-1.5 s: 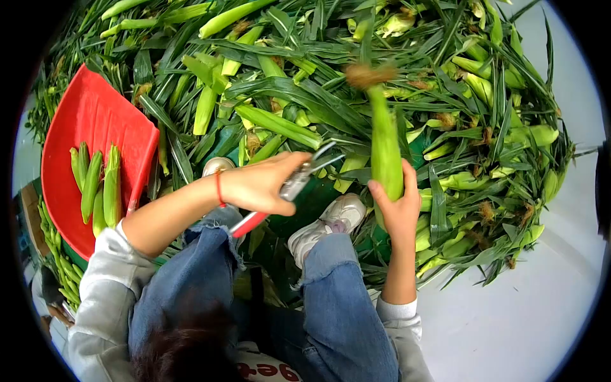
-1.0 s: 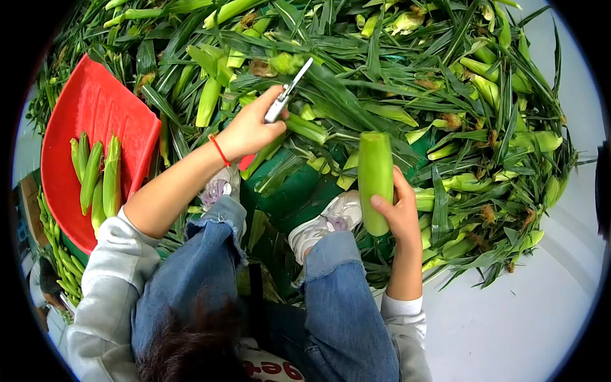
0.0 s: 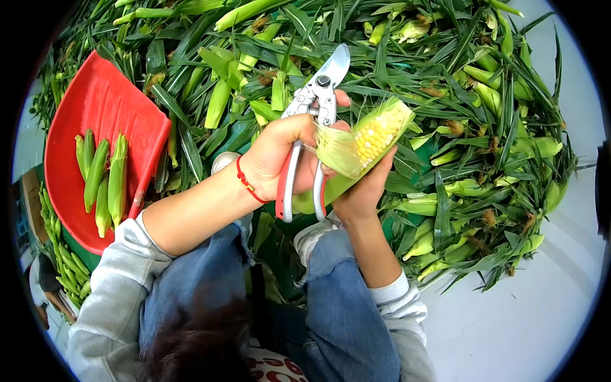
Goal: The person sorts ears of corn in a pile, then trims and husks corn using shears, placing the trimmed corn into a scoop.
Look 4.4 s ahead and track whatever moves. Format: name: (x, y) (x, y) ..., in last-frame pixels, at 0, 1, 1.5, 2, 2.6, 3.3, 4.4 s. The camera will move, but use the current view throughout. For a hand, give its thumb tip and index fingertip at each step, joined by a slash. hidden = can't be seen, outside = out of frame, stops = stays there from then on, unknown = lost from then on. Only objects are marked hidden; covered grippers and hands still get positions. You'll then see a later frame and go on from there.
red-handled pruning shears: (313, 119) (105, 174) (259, 138) (309, 149) (319, 148) (307, 198) (289, 117)
green ear of corn: (358, 155) (118, 171) (99, 171) stops
green ear of corn: (425, 204) (425, 204) (415, 182) (397, 165) (411, 168) (430, 176) (397, 179)
pale green corn husk: hidden hidden hidden hidden hidden (366, 83) (350, 71)
left hand: (313, 138)/(346, 102) (102, 195)/(95, 170) (272, 170)/(278, 119) (328, 174)/(331, 142) (336, 175)/(336, 138) (325, 179)/(332, 181) (295, 143)/(309, 113)
right hand: (395, 147)/(355, 123) (470, 196)/(471, 198) (430, 192)/(428, 181) (428, 164)/(428, 153) (446, 171)/(441, 158) (470, 184)/(454, 164) (395, 189)/(401, 162)

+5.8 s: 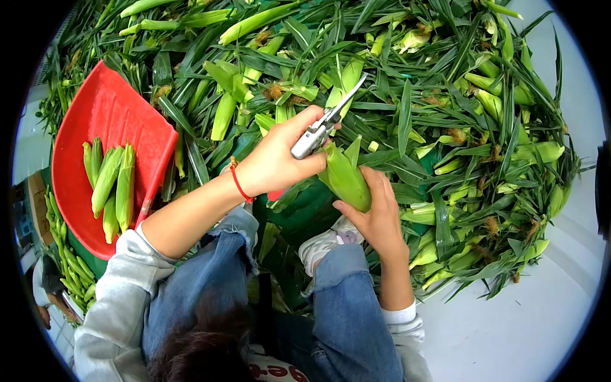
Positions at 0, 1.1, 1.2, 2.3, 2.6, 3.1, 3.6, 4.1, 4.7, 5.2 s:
red-handled pruning shears: (315, 136) (324, 121) (322, 120) (276, 179) (244, 199) (275, 188) (181, 192) (231, 198) (115, 158) (335, 144)
green ear of corn: (347, 180) (343, 154) (340, 151) (339, 207) (381, 178) (383, 214) (240, 200) (275, 210) (125, 178) (117, 171)
large leafy ear of corn: (420, 214) (420, 214) (420, 214) (420, 214) (420, 214) (420, 214) (420, 214) (420, 214) (420, 212) (379, 164)
left hand: (321, 156)/(336, 128) (336, 138)/(334, 111) (331, 134)/(330, 111) (290, 184)/(294, 169) (255, 210)/(266, 194) (262, 228)/(284, 172) (179, 219)/(189, 174) (207, 213)/(232, 186) (124, 169)/(111, 142) (351, 181)/(352, 139)
right hand: (337, 205)/(362, 167) (355, 149)/(361, 137) (351, 152)/(355, 141) (406, 156)/(406, 143) (443, 173)/(444, 167) (377, 170)/(377, 160) (380, 189)/(385, 173) (329, 190)/(336, 186) (434, 207)/(433, 213) (411, 180)/(413, 151)

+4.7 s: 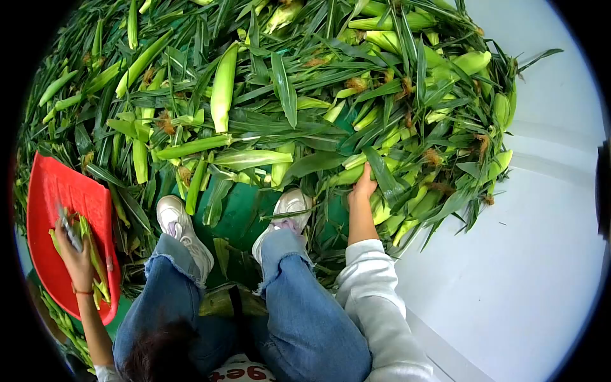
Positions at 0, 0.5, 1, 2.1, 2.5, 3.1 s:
red-handled pruning shears: (70, 231) (198, 148) (209, 186) (224, 174) (200, 165) (239, 206)
green ear of corn: (80, 244) (65, 237) stops
large leafy ear of corn: (355, 173) (257, 146) (280, 168) (319, 140) (316, 150) (321, 135)
pale green corn husk: hidden hidden hidden hidden (250, 134) (184, 109)
left hand: (79, 237)/(63, 219) (218, 174)/(218, 135) (224, 200)/(220, 177) (247, 188)/(239, 159) (212, 173)/(223, 146) (253, 212)/(259, 191)
right hand: (366, 164)/(370, 169) (299, 148)/(277, 120) (324, 137)/(299, 128) (338, 129)/(338, 120) (346, 134)/(312, 116) (318, 129)/(342, 115)

